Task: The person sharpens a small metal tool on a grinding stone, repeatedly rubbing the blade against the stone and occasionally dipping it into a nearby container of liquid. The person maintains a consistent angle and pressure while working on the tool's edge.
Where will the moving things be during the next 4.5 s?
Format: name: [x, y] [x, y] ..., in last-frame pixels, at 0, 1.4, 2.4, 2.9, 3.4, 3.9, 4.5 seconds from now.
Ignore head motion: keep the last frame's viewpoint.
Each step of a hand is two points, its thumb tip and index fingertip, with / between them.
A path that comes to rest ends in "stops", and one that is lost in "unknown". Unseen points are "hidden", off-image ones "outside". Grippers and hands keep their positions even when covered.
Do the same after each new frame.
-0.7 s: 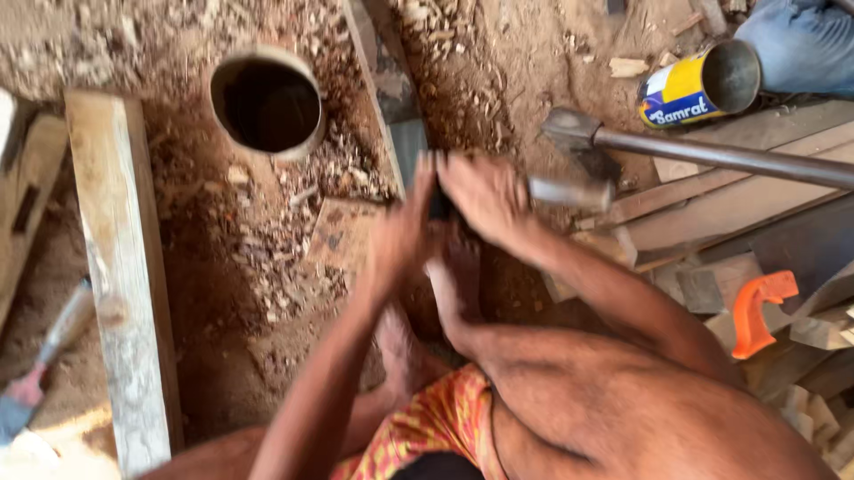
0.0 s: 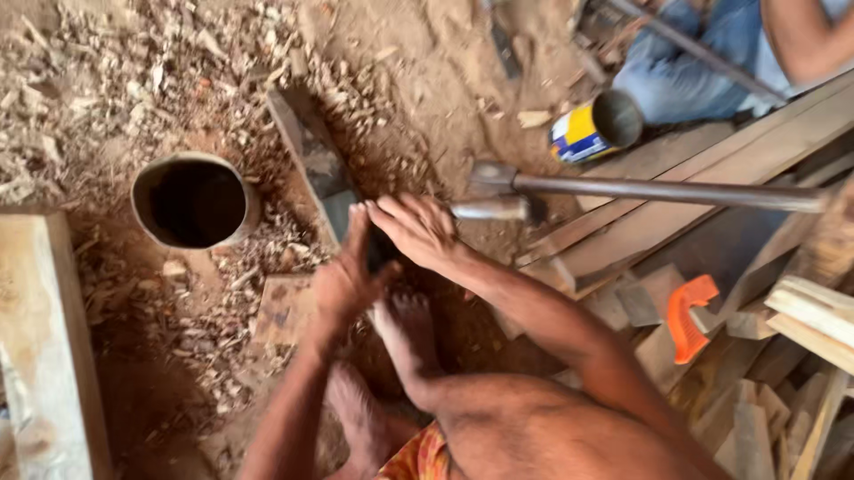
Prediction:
metal chisel with wooden handle: [456, 211] [438, 199] [441, 205] [442, 221] [451, 234] [455, 244] [455, 244]
left hand: [399, 276]/[357, 216] [384, 262]/[343, 204] [379, 265]/[348, 209] [382, 271]/[347, 223] [390, 276]/[351, 224] [397, 285]/[357, 223] [400, 292]/[359, 228]
right hand: [387, 225]/[372, 209] [366, 215]/[352, 193] [372, 227]/[354, 206] [368, 228]/[355, 210] [370, 232]/[355, 213] [374, 239]/[355, 218] [377, 246]/[365, 228]

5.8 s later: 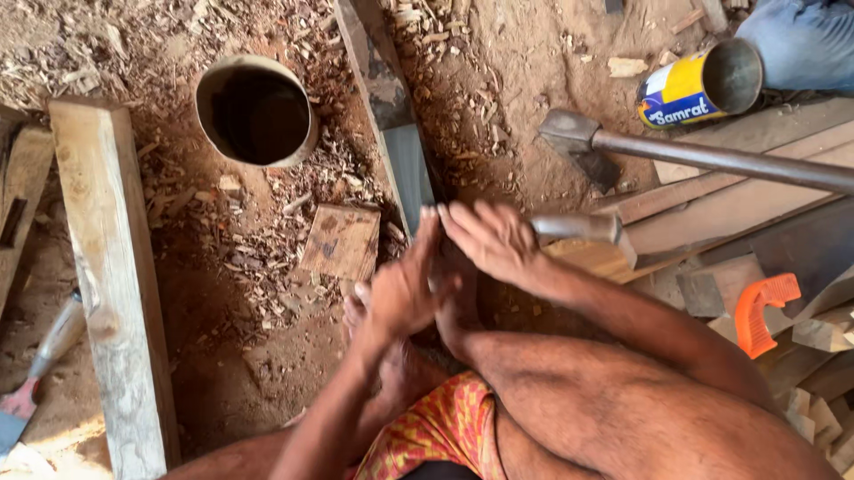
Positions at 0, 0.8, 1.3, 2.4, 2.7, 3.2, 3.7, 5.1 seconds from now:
metal chisel with wooden handle: [535, 225] [517, 166] [504, 180] [524, 215] [511, 180] [516, 193] [496, 174] [446, 276]
left hand: [459, 256]/[423, 183] [439, 213]/[411, 148] [440, 229]/[405, 158] [451, 259]/[409, 188] [437, 232]/[401, 162] [448, 234]/[412, 165] [420, 207]/[408, 148] [392, 239]/[379, 226]
right hand: [454, 199]/[446, 186] [441, 159]/[439, 155] [427, 172]/[418, 156] [447, 199]/[431, 186] [434, 173]/[428, 165] [434, 187]/[430, 173] [435, 164]/[418, 161] [423, 248]/[414, 247]

